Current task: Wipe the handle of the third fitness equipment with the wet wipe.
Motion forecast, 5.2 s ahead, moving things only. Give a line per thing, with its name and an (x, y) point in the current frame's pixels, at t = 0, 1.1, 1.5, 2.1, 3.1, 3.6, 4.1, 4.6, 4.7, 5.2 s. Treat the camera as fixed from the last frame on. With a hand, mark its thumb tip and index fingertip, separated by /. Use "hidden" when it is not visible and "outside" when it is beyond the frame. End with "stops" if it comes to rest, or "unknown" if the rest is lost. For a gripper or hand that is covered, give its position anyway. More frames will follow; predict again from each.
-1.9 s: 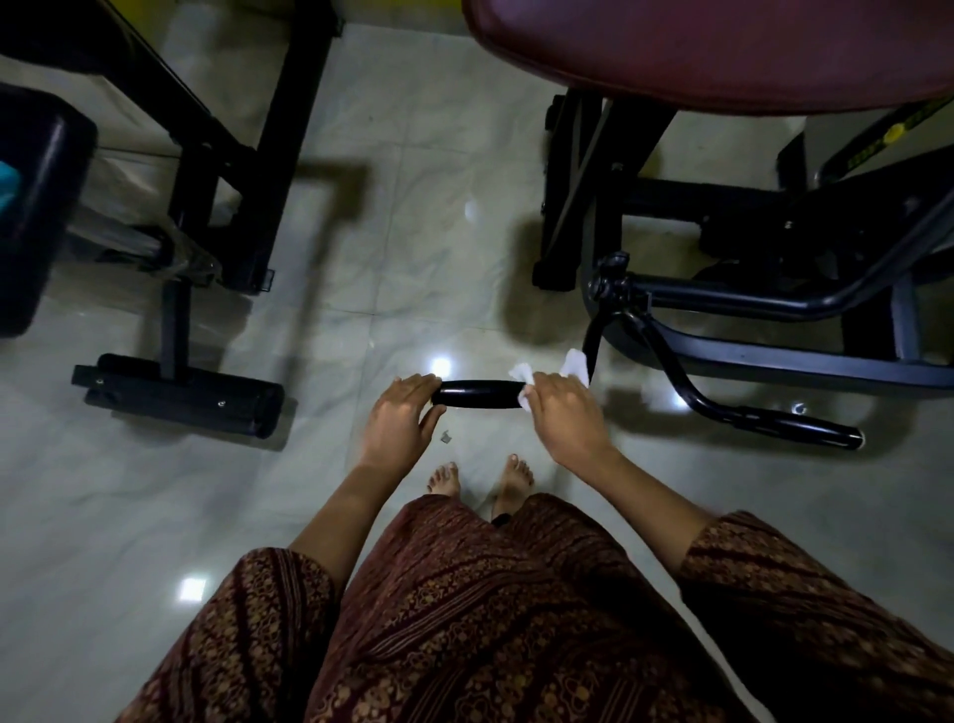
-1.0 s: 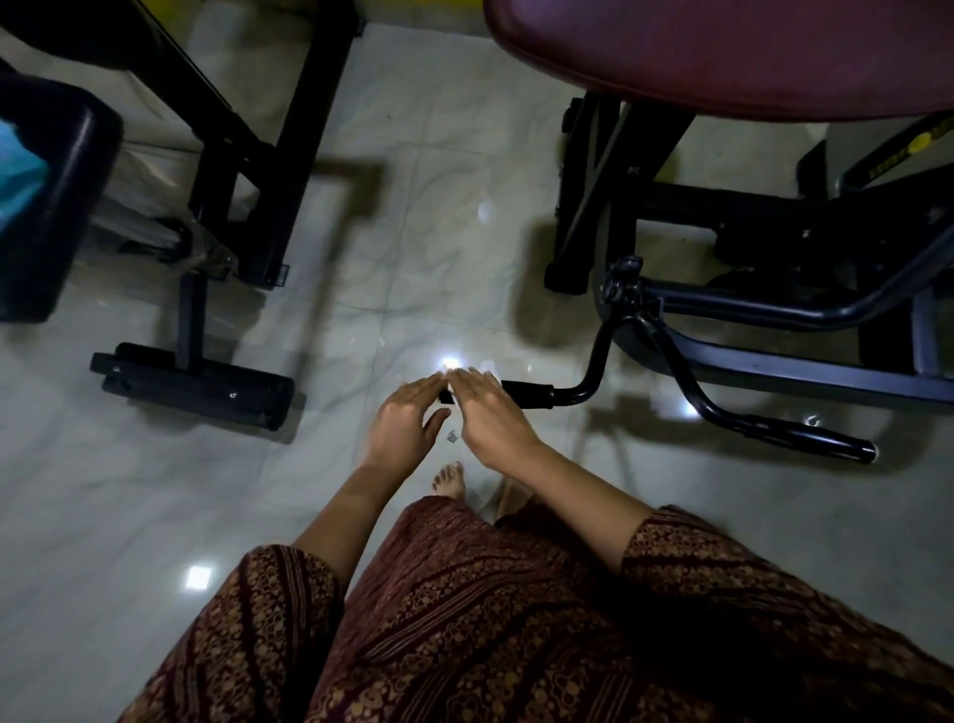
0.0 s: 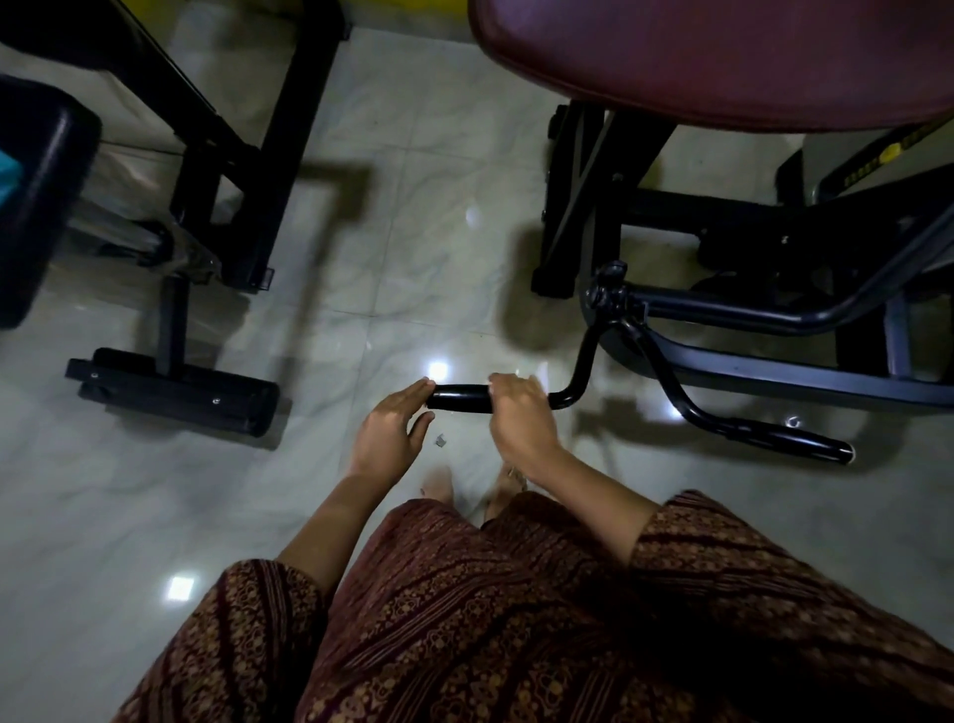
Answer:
white wet wipe: (532, 376) (540, 389) (462, 400) (503, 395) (511, 378) (499, 380) (555, 384) (533, 392) (537, 390) (542, 395)
right hand: (500, 408)/(487, 384) (560, 405)/(531, 389) (462, 397)/(453, 378) (507, 401)/(498, 378) (512, 419)/(474, 382) (489, 415)/(459, 392) (527, 413)/(534, 381) (507, 398)/(510, 402) (539, 400)/(540, 411) (508, 410)/(511, 389)

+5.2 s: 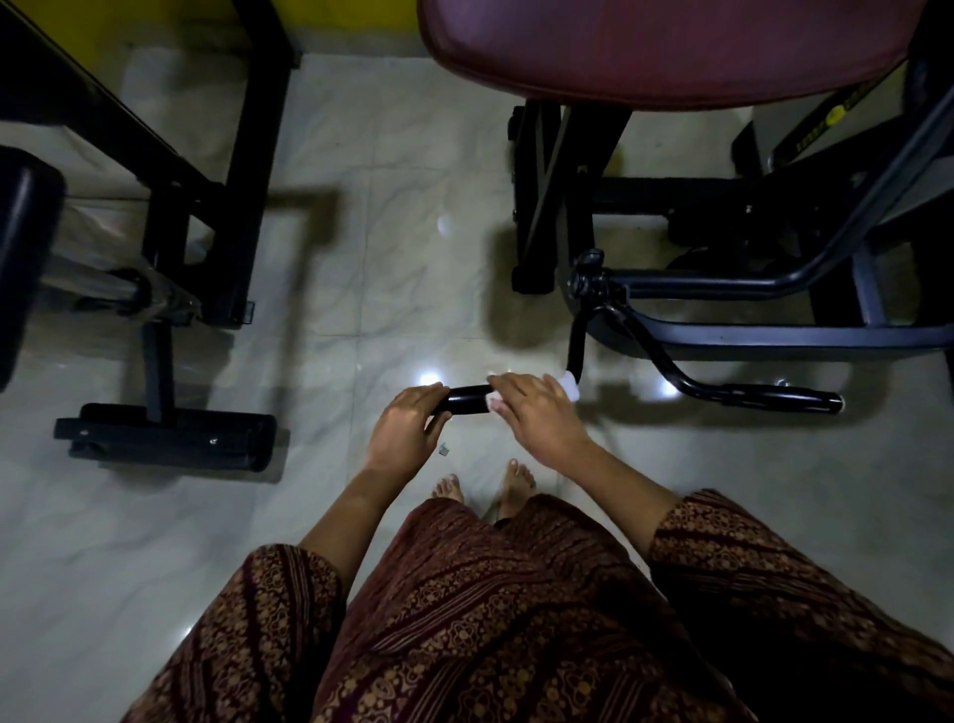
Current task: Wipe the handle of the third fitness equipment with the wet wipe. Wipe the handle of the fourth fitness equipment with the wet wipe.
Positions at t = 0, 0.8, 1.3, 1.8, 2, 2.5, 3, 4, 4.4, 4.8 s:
white wet wipe: (540, 388) (534, 389) (695, 375) outside outside hidden outside outside outside outside
left hand: (442, 421)/(442, 396) (442, 416)/(442, 391) (630, 372)/(623, 342) outside outside unknown
right hand: (509, 407)/(508, 386) (524, 414)/(509, 373) (706, 380)/(692, 366) outside unknown

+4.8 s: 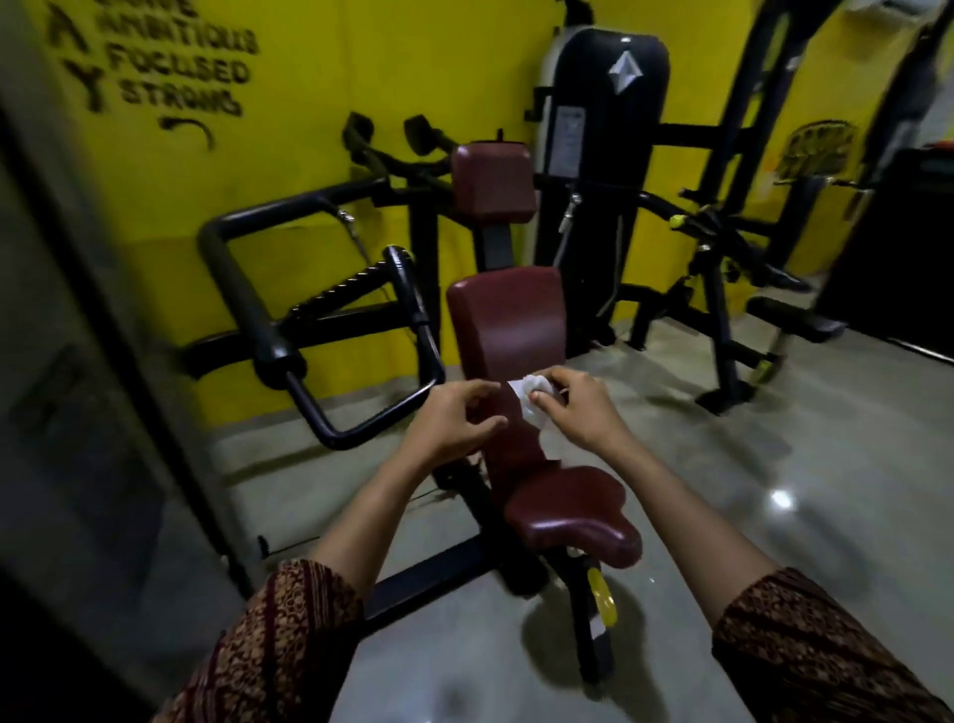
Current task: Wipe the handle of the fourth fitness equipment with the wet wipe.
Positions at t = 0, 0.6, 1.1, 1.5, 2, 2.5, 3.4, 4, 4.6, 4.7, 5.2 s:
white wet wipe: (532, 397) (376, 326) (301, 304) (303, 306) (327, 304) (368, 288) (361, 280) (315, 304) (338, 289) (326, 299) (359, 287)
left hand: (500, 419)/(491, 385) (342, 349)/(330, 320) (272, 317)/(259, 299) (279, 322)/(274, 309) (273, 312)/(266, 296) (271, 308)/(261, 276) (298, 320)/(279, 287) (279, 312)/(265, 286) (273, 313)/(249, 280) (289, 310)/(261, 272) (321, 299)/(322, 299)
right hand: (530, 391)/(526, 378) (366, 308)/(362, 295) (292, 310)/(277, 287) (298, 309)/(288, 294) (327, 322)/(308, 309) (366, 310)/(350, 289) (338, 302)/(333, 288) (300, 314)/(302, 312) (326, 307)/(316, 286) (323, 330)/(295, 303) (343, 309)/(348, 290)

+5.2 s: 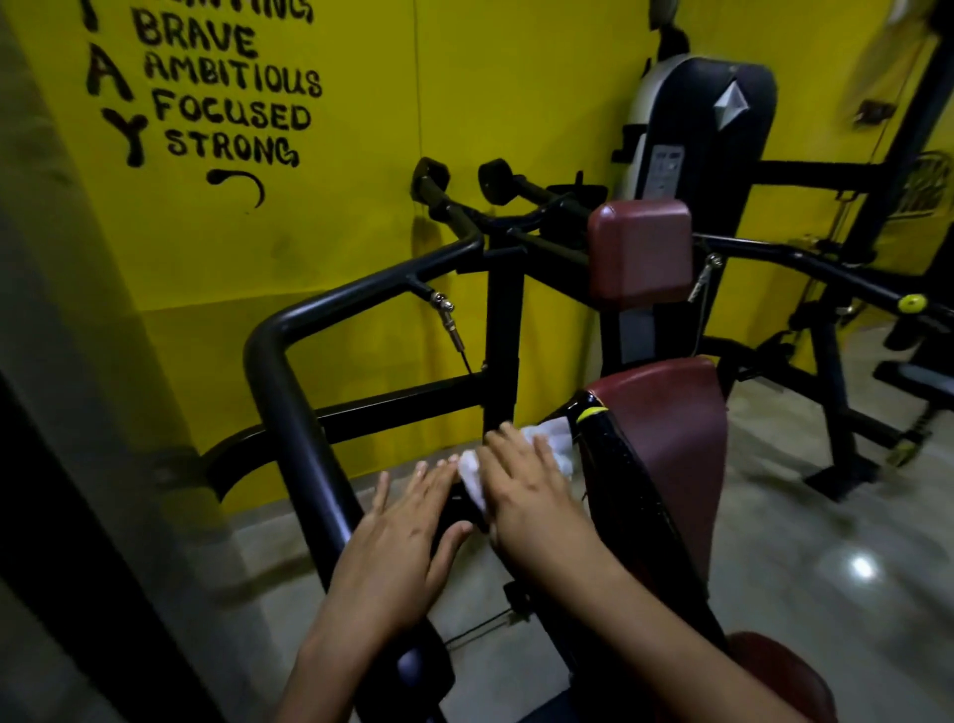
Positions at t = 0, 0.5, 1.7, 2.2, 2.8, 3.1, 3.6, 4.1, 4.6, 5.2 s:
white wet wipe: (516, 458) (524, 448) (528, 504) (623, 503) (644, 536) (615, 468) (684, 610) outside outside outside
left hand: (472, 507)/(452, 477) (469, 516)/(453, 494) (452, 614)/(416, 490) (466, 640)/(424, 508) (464, 678)/(419, 536) (488, 699)/(416, 554) outside/(515, 689) outside outside outside
right hand: (493, 501)/(493, 458) (491, 462)/(505, 441) (573, 549)/(529, 455) (668, 582)/(627, 474) (636, 543)/(665, 477) (606, 481)/(630, 442) (691, 644)/(692, 553) outside outside outside

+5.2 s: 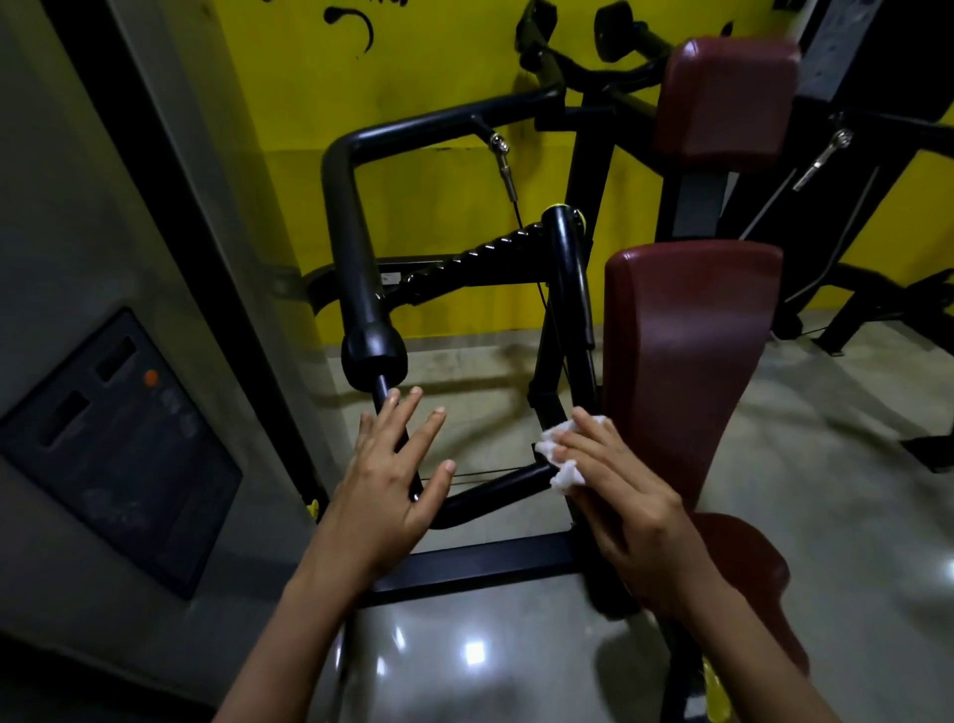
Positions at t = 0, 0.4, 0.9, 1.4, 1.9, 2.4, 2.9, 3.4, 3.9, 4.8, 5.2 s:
white wet wipe: (565, 452) (545, 252) (539, 236) (544, 233) (535, 235) (610, 295) (579, 275) (576, 296) (603, 287) (571, 299) (564, 287)
left hand: (457, 461)/(445, 402) (421, 351)/(387, 293) (410, 350)/(377, 293) (415, 350)/(378, 290) (414, 346)/(376, 286) (482, 311)/(460, 255) (594, 274)/(566, 222) (591, 314)/(555, 259) (595, 366)/(550, 316) (612, 404)/(573, 371) (607, 391)/(573, 359)
right hand: (568, 466)/(555, 435) (552, 286)/(557, 223) (542, 240)/(553, 190) (543, 237)/(568, 187) (540, 277)/(533, 248) (615, 253)/(620, 220) (579, 283)/(580, 242) (575, 269)/(546, 273) (613, 328)/(603, 276) (567, 324)/(537, 323) (555, 311)/(541, 309)

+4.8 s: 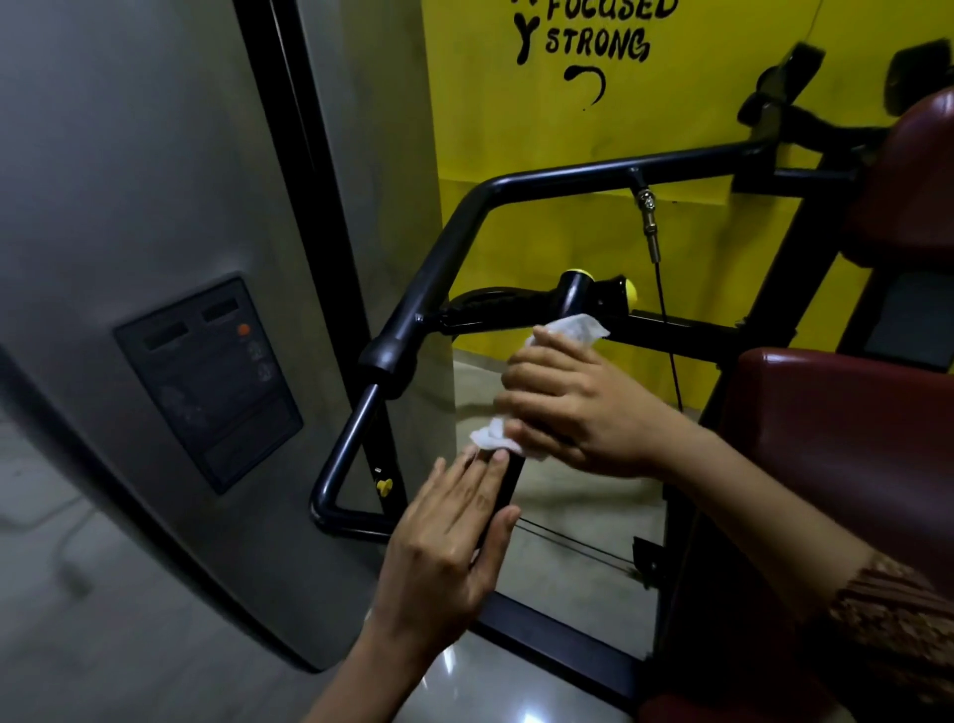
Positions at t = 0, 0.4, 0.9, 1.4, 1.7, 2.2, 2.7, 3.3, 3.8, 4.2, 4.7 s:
white wet wipe: (543, 373) (543, 358) (599, 319) (545, 285) (597, 289) (577, 280) (617, 288) (638, 255) (529, 308) (548, 306) (553, 296)
left hand: (511, 500)/(497, 447) (508, 482)/(501, 434) (535, 352)/(528, 305) (531, 302)/(524, 286) (527, 305)/(517, 298) (525, 303)/(517, 291) (526, 303)/(515, 294) (525, 303)/(517, 292) (507, 310)/(504, 293) (500, 308)/(494, 299) (437, 321)/(448, 310)
right hand: (506, 395)/(509, 387) (506, 377)/(520, 374) (622, 334)/(612, 300) (538, 267)/(536, 282) (584, 285)/(572, 292) (587, 300)/(559, 295) (576, 302)/(596, 306) (594, 251)/(615, 265) (518, 314)/(518, 316) (530, 305)/(514, 302) (479, 317)/(490, 327)

